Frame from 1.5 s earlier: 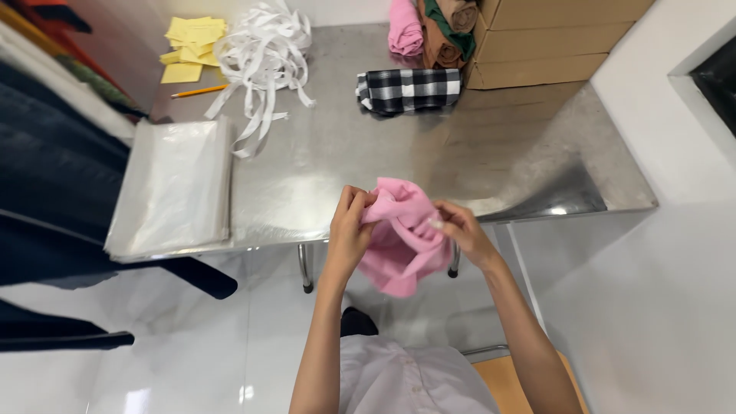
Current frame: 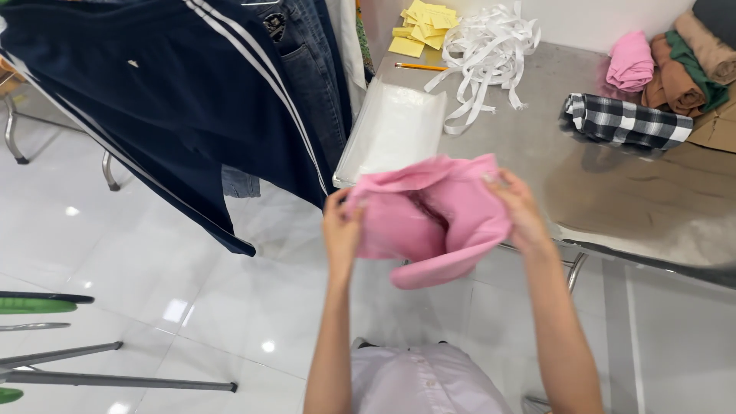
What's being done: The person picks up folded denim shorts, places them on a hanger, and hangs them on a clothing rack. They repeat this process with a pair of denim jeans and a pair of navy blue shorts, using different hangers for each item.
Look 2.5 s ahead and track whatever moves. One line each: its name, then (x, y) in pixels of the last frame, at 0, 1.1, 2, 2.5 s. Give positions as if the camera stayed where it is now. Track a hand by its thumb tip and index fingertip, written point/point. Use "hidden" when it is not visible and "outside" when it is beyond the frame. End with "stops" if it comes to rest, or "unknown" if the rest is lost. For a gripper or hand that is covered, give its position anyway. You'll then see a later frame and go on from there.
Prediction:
pink shirt: (428, 219) (324, 224) (259, 118) (248, 118)
left hand: (361, 206)/(349, 188) (237, 189)/(236, 187) (182, 58)/(184, 55) (181, 64)/(185, 69)
right hand: (487, 183)/(490, 172) (401, 172)/(394, 165) (303, 6)/(299, 1) (272, 27)/(291, 53)

